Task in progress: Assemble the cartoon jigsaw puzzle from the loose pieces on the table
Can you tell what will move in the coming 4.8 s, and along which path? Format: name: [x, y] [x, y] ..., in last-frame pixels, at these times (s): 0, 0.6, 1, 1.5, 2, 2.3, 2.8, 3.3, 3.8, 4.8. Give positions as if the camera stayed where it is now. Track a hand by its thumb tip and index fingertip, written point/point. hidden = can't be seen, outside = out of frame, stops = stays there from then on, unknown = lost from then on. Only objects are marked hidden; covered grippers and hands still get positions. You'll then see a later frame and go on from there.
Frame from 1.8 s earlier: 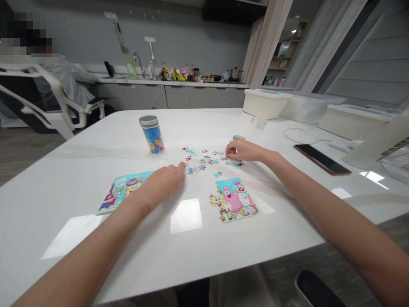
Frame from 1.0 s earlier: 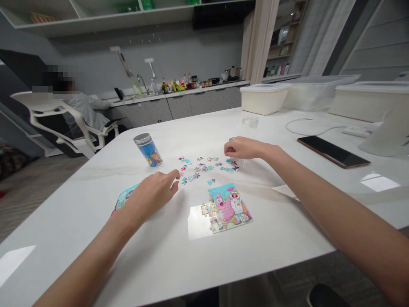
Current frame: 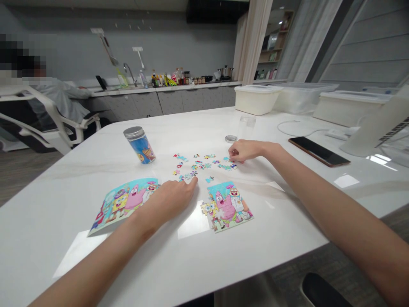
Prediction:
left hand: [182, 190]/[187, 190] [180, 193]/[193, 182] [181, 193]/[192, 178] [180, 193]/[193, 178] [180, 193]/[190, 182] [181, 194]/[197, 178] [184, 191]/[186, 178] [178, 187]/[176, 191] [177, 183]/[176, 181] [176, 184]/[176, 184]
right hand: [234, 161]/[236, 164] [218, 160]/[230, 161] [218, 163]/[229, 164] [216, 162]/[210, 160] [218, 163]/[214, 163] [215, 162]/[209, 159] [218, 163]/[214, 163] [219, 162]/[218, 164] stops

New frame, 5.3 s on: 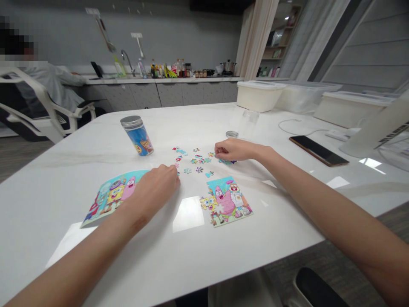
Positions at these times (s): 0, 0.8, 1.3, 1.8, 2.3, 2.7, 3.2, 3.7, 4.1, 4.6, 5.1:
yellow and purple puzzle piece: [211, 154] [211, 154] [211, 154] [209, 149] [208, 158] [215, 185] [219, 195] [219, 199] [216, 195] [218, 199] [218, 201]
left hand: [171, 177]/[169, 180] [171, 176]/[172, 180] [169, 176]/[172, 181] [169, 175]/[174, 176] [186, 182]/[188, 182] [199, 214]/[202, 218] [203, 212]/[202, 218] [215, 202]/[217, 201] [213, 198]/[211, 200] [204, 207]/[202, 213] [205, 203]/[208, 205]
right hand: [219, 157]/[219, 158] [219, 156]/[218, 158] [216, 152]/[212, 151] [210, 153]/[213, 152] [206, 157]/[208, 158] [215, 186]/[216, 186] [220, 195]/[214, 191] [220, 197]/[215, 195] [218, 196]/[215, 194] [221, 200]/[217, 199] [220, 200]/[217, 198]

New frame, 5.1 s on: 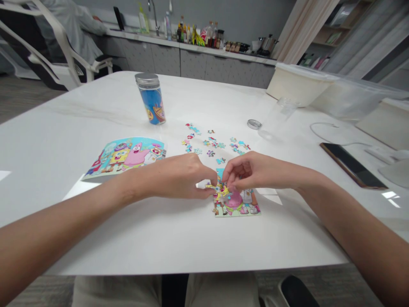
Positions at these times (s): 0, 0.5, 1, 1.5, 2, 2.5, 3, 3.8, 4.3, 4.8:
yellow and purple puzzle piece: [226, 191] [219, 189] [217, 187] [220, 185] [218, 186] [218, 183] [218, 185] [218, 184] [217, 189] hidden
left hand: [211, 190]/[213, 192] [219, 184]/[211, 190] [215, 187]/[212, 190] [213, 185]/[210, 186] [212, 189]/[210, 192] [208, 190]/[208, 192] [211, 186]/[210, 187] [212, 189]/[209, 191] [209, 190]/[209, 193] [204, 197]/[202, 200]
right hand: [229, 192]/[225, 188] [221, 192]/[223, 185] [222, 196]/[220, 184] [222, 191]/[220, 177] [218, 188]/[218, 177] [218, 190]/[217, 177] [218, 195]/[219, 181] [215, 192]/[221, 179] [215, 191]/[220, 182] [220, 184]/[221, 183]

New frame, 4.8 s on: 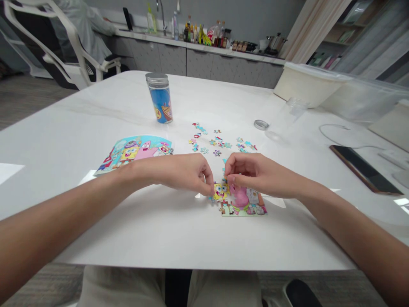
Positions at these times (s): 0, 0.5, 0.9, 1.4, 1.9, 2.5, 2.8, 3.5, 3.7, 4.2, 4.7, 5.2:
left hand: [210, 195]/[207, 199] [209, 194]/[208, 197] [211, 192]/[211, 194] [201, 202]/[208, 215] [201, 205]/[208, 216] [203, 192]/[210, 189] [202, 194]/[203, 187] [203, 194]/[205, 186] [203, 193]/[205, 186] [198, 192]/[202, 184] [182, 153]/[179, 158] [192, 141]/[187, 142]
right hand: [226, 183]/[228, 182] [234, 207]/[228, 214] [235, 206]/[230, 216] [236, 206]/[235, 218] [237, 206]/[242, 218] [236, 179]/[228, 186] [246, 146]/[240, 150] [250, 150]/[247, 150] [252, 151]/[246, 152] [266, 150]/[258, 150] [264, 152]/[257, 153] [267, 152]/[260, 148]

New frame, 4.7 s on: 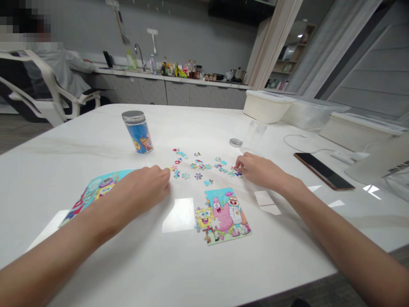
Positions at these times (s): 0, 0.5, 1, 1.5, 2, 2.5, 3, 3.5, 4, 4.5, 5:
yellow and pink puzzle piece: [173, 168] [173, 167] [200, 176] [203, 181] [206, 196] [210, 212] [211, 225] [210, 226] [209, 227] [208, 226] [206, 230]
left hand: [165, 183]/[162, 188] [174, 168]/[170, 169] [200, 177]/[192, 182] [207, 183]/[201, 193] [200, 216]/[203, 222] [194, 240]/[211, 236] stops
right hand: [243, 169]/[237, 170] [245, 169]/[238, 165] [208, 182]/[203, 179] [202, 186]/[201, 184] [208, 196]/[210, 195] [214, 213]/[212, 211] [218, 220]/[215, 225] [217, 219]/[213, 225] [218, 222]/[214, 226] [216, 222]/[214, 220] [218, 220]/[218, 218]

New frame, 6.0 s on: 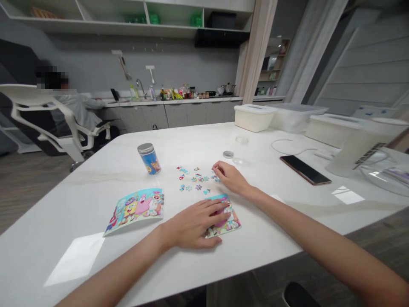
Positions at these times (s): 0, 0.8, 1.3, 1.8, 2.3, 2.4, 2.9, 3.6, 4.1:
cluster of blue puzzle pieces: [215, 178] [215, 178] [215, 178] [215, 178] [215, 178] [215, 178] [209, 174] [204, 178] [203, 181]
left hand: [222, 246]/[233, 219] [218, 242]/[229, 223] [197, 197]/[195, 183] [193, 193]/[186, 181] [193, 196]/[186, 195] [194, 196]/[187, 192] [196, 201]/[191, 198] [195, 200]/[193, 187] [195, 201]/[193, 187]
right hand: [214, 170]/[213, 172] [231, 163]/[227, 170] [226, 165]/[223, 174] [222, 170]/[220, 181] [218, 175]/[217, 185] [217, 176]/[217, 187] [211, 185]/[207, 192] [207, 188]/[202, 181] [210, 181]/[206, 176]

